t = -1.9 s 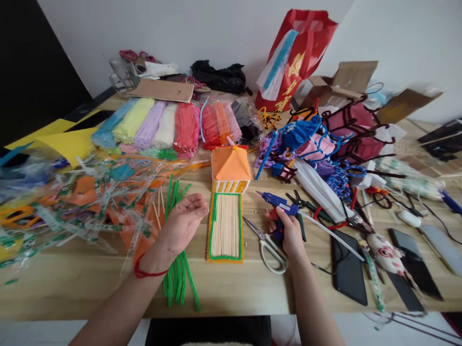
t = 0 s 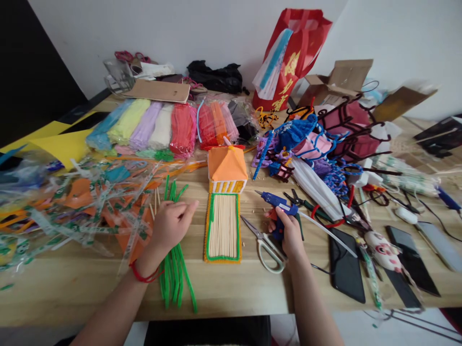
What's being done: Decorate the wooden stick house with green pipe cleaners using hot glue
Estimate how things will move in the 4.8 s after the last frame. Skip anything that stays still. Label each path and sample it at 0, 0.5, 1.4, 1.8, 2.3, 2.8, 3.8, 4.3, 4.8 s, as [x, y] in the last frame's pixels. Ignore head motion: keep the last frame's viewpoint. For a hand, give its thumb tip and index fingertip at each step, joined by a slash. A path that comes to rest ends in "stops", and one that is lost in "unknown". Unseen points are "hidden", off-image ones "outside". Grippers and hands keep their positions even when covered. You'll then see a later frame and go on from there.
left hand: [198, 209]/[192, 222] [201, 220]/[218, 218] [198, 204]/[210, 202] [205, 212]/[220, 206] [200, 222]/[219, 215] [201, 209]/[204, 201] [216, 221]/[211, 208] [219, 209]/[219, 209] [233, 217]/[231, 215]
right hand: [278, 209]/[271, 216] [277, 209]/[271, 216] [276, 209]/[269, 217] [276, 209]/[269, 217] [275, 210]/[268, 216] [276, 209]/[269, 216] [276, 210]/[269, 216] [282, 208]/[278, 216] [267, 233]/[264, 232]

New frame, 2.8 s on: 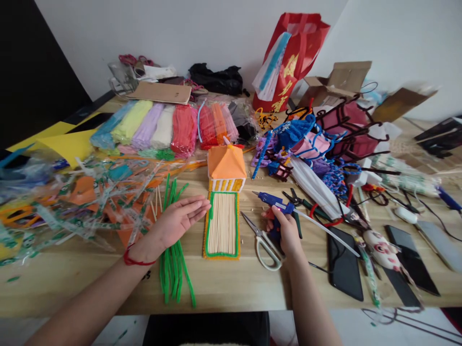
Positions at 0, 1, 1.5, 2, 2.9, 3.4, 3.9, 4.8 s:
left hand: [200, 205]/[203, 198] [214, 216]/[209, 203] [217, 204]/[217, 205] [230, 212]/[229, 210] [232, 224]/[226, 211] [227, 219]/[227, 214] [226, 222]/[225, 208] [230, 230]/[222, 214]
right hand: [274, 207]/[268, 214] [273, 207]/[267, 214] [280, 206]/[276, 214] [262, 227]/[260, 225] [239, 234]/[236, 233] [237, 236]/[231, 235] [238, 234]/[230, 231] [237, 234]/[241, 248]

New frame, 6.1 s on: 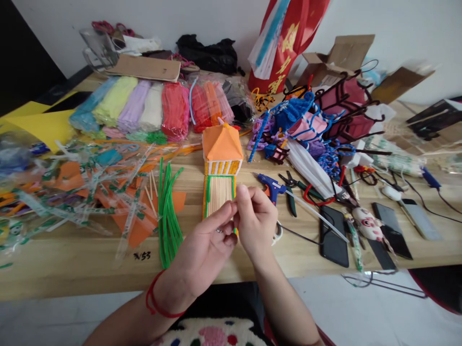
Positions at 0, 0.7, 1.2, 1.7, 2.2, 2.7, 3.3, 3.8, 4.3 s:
left hand: [231, 205]/[232, 207] [234, 207]/[237, 201] [228, 206]/[230, 205] [229, 206]/[236, 204] [228, 205]/[230, 207] [225, 207]/[226, 202] [223, 205]/[224, 200] [221, 204]/[214, 194] [226, 210]/[215, 194]
right hand: [240, 188]/[239, 209] [242, 190]/[238, 212] [246, 199]/[229, 203] [233, 199]/[233, 214] [248, 198]/[229, 202] [232, 212]/[225, 203] [230, 211]/[222, 201] [227, 212]/[223, 207] [232, 210]/[230, 224]

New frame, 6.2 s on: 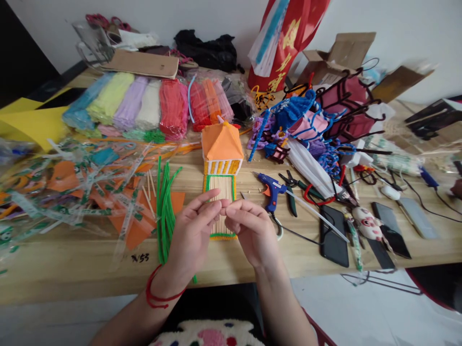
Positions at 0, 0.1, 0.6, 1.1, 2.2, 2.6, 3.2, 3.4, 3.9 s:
blue hot glue gun: [272, 185] [272, 185] [272, 185] [272, 185] [282, 184] [264, 197] [267, 205] [262, 203] [235, 203]
left hand: [221, 204]/[217, 192] [221, 203]/[216, 191] [222, 205]/[217, 193] [216, 200]/[216, 194] [194, 188]/[191, 190] [211, 197]/[199, 200] [210, 201]/[210, 197] [208, 197]/[210, 196] [207, 192]/[207, 193]
right hand: [229, 210]/[226, 215] [229, 209]/[227, 214] [227, 211]/[238, 216] [224, 212]/[226, 217] [275, 196]/[278, 199] [260, 214]/[265, 205] [256, 216]/[258, 212] [252, 215]/[254, 213] [231, 209]/[232, 210]

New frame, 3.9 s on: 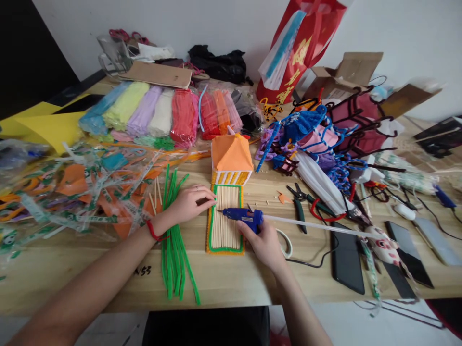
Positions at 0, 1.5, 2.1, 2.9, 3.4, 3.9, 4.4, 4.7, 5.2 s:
blue hot glue gun: [245, 217] [240, 214] [241, 220] [264, 214] stops
left hand: [215, 203]/[215, 203] [216, 202]/[214, 204] [216, 205]/[215, 206] [211, 212]/[218, 212] [206, 216]/[218, 213] [205, 215]/[217, 215] [203, 211]/[218, 214] stops
right hand: [240, 223]/[240, 222] [236, 220]/[236, 216] [238, 227]/[237, 223] [260, 217]/[255, 228] [262, 217]/[256, 224] [261, 217]/[255, 226] stops

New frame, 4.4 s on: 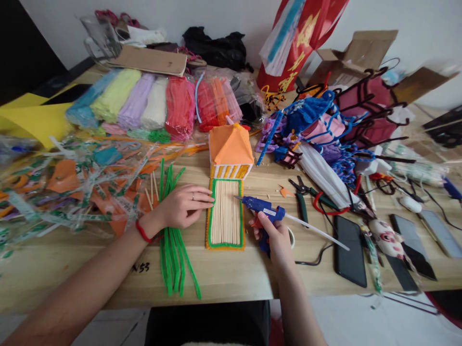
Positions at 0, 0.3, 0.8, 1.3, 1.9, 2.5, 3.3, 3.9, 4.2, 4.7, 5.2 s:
left hand: [201, 207]/[216, 210] [202, 207]/[215, 211] [202, 204]/[216, 208] [203, 206]/[216, 209] [206, 208]/[217, 210] [206, 208]/[215, 211] [207, 203]/[212, 211] [209, 201]/[211, 211] [198, 197]/[211, 208] [205, 198]/[218, 199] [198, 193]/[220, 188]

